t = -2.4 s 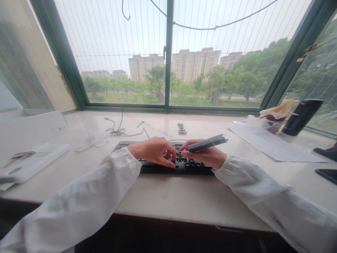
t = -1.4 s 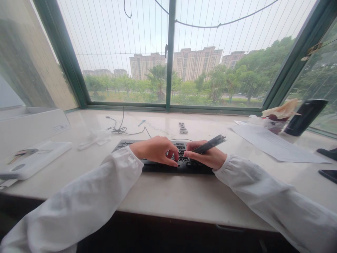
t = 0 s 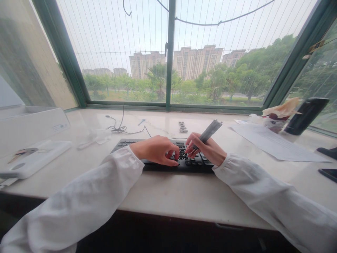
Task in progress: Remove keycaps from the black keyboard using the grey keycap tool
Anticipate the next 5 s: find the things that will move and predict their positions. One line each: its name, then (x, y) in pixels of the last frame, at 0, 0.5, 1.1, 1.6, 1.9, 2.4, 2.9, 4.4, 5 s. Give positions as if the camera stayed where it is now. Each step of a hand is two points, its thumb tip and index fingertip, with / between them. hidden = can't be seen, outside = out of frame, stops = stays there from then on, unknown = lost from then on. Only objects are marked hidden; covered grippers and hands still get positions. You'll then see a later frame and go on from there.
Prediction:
grey keycap tool: (207, 134) (212, 134) (207, 138) (209, 136) (204, 144) (205, 140) (206, 149) (205, 151) (203, 151)
right hand: (190, 135)/(187, 146) (189, 136)/(188, 145) (185, 142)/(186, 148) (186, 141)/(188, 147) (183, 155)/(185, 152) (186, 158)/(188, 150) (189, 168)/(186, 158) (188, 169)/(187, 160) (183, 167)/(184, 159)

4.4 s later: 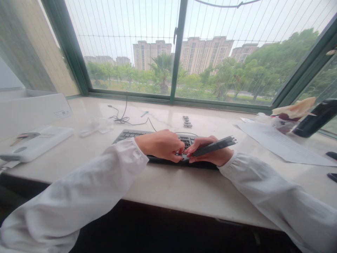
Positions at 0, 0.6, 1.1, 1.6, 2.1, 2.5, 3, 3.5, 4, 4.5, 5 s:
grey keycap tool: (212, 147) (210, 146) (205, 141) (201, 138) stops
right hand: (193, 163)/(192, 155) (188, 161)/(189, 154) (186, 158)/(186, 150) (186, 158)/(185, 149) (186, 156)/(185, 146) stops

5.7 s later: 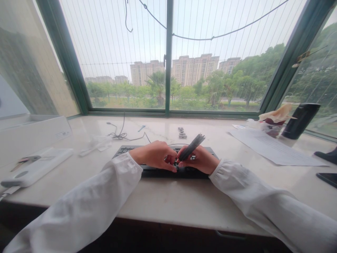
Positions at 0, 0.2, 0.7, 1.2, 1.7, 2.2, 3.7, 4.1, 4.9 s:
grey keycap tool: (192, 148) (192, 148) (192, 149) (192, 149) (190, 148) (190, 148) (197, 138) (194, 141) (192, 148)
right hand: (179, 166)/(179, 160) (179, 166)/(179, 160) (179, 166)/(179, 161) (179, 164)/(178, 160) (179, 166)/(178, 161) (179, 166)/(178, 160) (182, 150)/(183, 148) (182, 155)/(182, 154) (183, 164)/(180, 159)

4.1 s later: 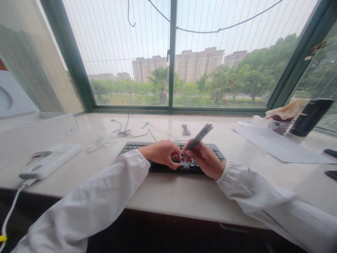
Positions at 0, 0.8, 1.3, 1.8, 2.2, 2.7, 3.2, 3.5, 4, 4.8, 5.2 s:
grey keycap tool: (199, 138) (198, 144) (199, 161) (196, 155) (195, 151) (189, 143) (190, 144) (194, 145) stops
left hand: (177, 166)/(178, 162) (177, 167)/(177, 163) (179, 168)/(177, 163) (178, 168)/(178, 163) (179, 167)/(178, 163) (179, 167)/(178, 165) (180, 168)/(174, 162) (180, 167)/(170, 160) (179, 166)/(172, 160) (181, 168)/(177, 163) (180, 168)/(176, 162)
right hand: (187, 151)/(187, 150) (188, 160)/(185, 155) (188, 167)/(182, 165) (186, 164)/(182, 163) (186, 162)/(182, 159) (180, 158)/(180, 155) (181, 159)/(180, 157) (181, 157)/(180, 154) stops

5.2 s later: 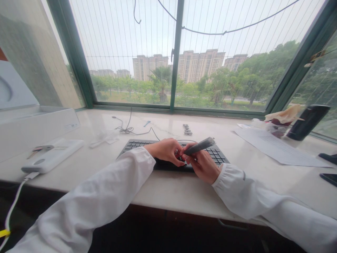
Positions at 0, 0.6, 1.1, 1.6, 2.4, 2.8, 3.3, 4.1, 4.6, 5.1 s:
grey keycap tool: (200, 146) (200, 146) (201, 146) (201, 146) (201, 146) (197, 142) (196, 141) (192, 141) (195, 143) (199, 143)

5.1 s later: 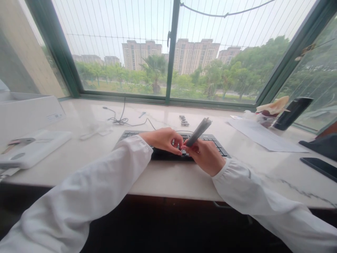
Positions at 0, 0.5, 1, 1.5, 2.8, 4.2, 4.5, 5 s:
grey keycap tool: (199, 132) (201, 131) (193, 128) (190, 127) (199, 129) (197, 129) (194, 128) (189, 128)
right hand: (184, 147)/(185, 146) (182, 145)/(184, 147) (180, 146)/(183, 152) (178, 140)/(183, 148) (185, 142)/(187, 142) (182, 143)/(185, 141) (180, 143)/(183, 140) (186, 155)/(181, 146)

